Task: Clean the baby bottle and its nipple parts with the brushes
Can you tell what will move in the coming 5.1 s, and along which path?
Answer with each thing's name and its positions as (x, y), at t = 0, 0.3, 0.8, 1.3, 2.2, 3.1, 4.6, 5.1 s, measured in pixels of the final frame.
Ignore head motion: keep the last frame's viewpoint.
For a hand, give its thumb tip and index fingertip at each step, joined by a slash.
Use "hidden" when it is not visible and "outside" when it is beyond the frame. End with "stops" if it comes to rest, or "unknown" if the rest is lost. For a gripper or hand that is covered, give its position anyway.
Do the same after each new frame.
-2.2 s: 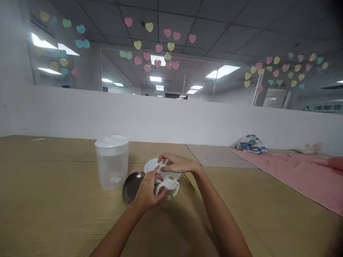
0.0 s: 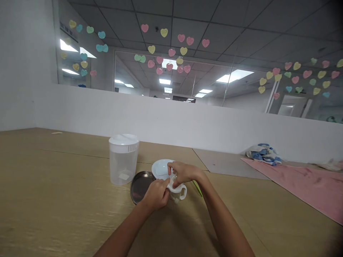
clear bottle cap: (174, 177) (176, 175) (176, 177) (174, 177) (177, 175) (176, 176) (166, 171) (166, 171)
right hand: (174, 190)/(170, 175) (176, 189)/(171, 174) (177, 189)/(171, 175) (177, 190)/(171, 175) (177, 187)/(173, 174) (177, 185)/(167, 172) (171, 164)/(172, 171) (176, 191)/(170, 179)

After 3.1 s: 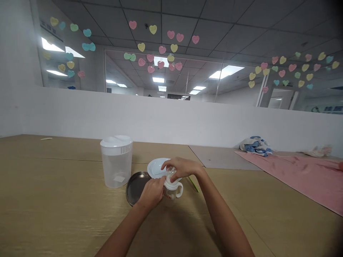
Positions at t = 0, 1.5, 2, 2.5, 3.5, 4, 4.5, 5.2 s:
clear bottle cap: (171, 173) (161, 169) stops
right hand: (172, 183)/(162, 171) (166, 162)/(167, 169) (171, 188)/(165, 177) (174, 187)/(167, 179) (171, 178)/(175, 175) (172, 188)/(167, 177) (179, 181)/(168, 182) (175, 169)/(171, 171)

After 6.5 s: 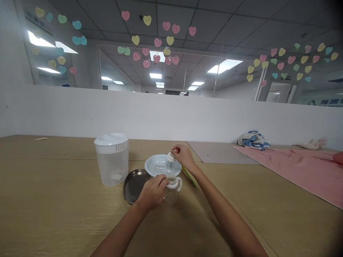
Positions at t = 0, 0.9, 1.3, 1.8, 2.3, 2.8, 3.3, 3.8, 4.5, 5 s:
white screw ring: (170, 158) (165, 165) (166, 164) (164, 164) (162, 166) (154, 168) (157, 172) (156, 169) (161, 173) (161, 173)
silicone nipple with straw: (173, 153) (168, 162) (169, 161) (167, 159) (166, 164) (157, 165) (160, 168) (162, 164) hidden hidden
left hand: (162, 187)/(169, 184) (157, 175)/(163, 175) (158, 176)/(164, 174) (159, 177)/(164, 176) (160, 177)/(164, 175) (157, 173)/(153, 162) (159, 176)/(157, 164) (158, 172)/(154, 162) (154, 173)/(153, 173) unknown
right hand: (173, 152)/(172, 152) (166, 156)/(168, 159) (167, 156)/(169, 159) (166, 153)/(167, 156) (165, 158)/(167, 159) (154, 171)/(155, 164) (161, 169)/(155, 162) (163, 160)/(162, 156) (169, 168)/(169, 168) (175, 158)/(172, 159)

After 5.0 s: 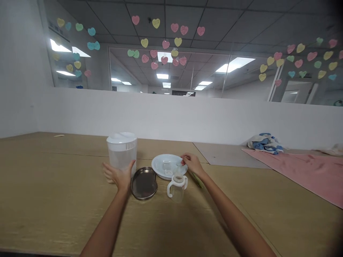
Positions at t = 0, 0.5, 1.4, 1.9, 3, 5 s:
translucent pitcher with white lid: hidden hidden (139, 153) (139, 152) (147, 155) hidden
right hand: (181, 158)/(178, 159) (199, 170)/(196, 171) (195, 172)/(193, 175) (184, 174)/(183, 179) (184, 175)/(185, 181) (185, 175)/(186, 182)

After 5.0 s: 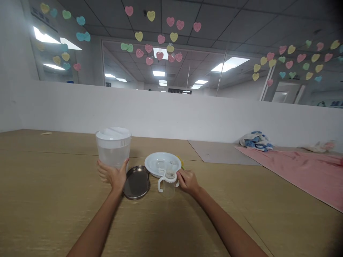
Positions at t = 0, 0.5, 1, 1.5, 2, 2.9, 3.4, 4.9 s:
yellow sponge brush with green handle: (182, 166) (185, 168) (189, 166) (182, 159) (182, 163) (182, 165) (177, 168) (183, 158)
right hand: (178, 173)/(179, 180) (188, 164)/(185, 169) (191, 169)/(190, 171) (191, 164)/(185, 160) (190, 167)/(186, 166) (189, 168)/(186, 169) (185, 170)/(181, 170) (189, 164)/(184, 162)

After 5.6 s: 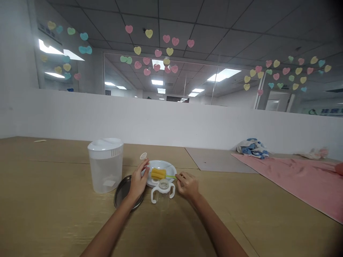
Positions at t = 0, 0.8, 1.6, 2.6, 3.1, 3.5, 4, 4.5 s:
yellow sponge brush with green handle: (170, 176) (173, 172) (179, 169) (170, 174) (172, 173) (169, 173) (171, 173) (174, 172)
left hand: (148, 168)/(150, 161) (143, 170)/(146, 164) (136, 176)/(139, 175) (150, 176)/(149, 180) (150, 176)/(149, 180) (150, 177)/(150, 179) (156, 175)/(152, 175) (156, 175)/(156, 177)
right hand: (180, 179)/(175, 176) (181, 175)/(178, 173) (186, 174)/(182, 171) (180, 176)/(173, 174) (183, 175)/(176, 173) (178, 176)/(172, 173) (180, 175)/(174, 173) (183, 175)/(177, 173)

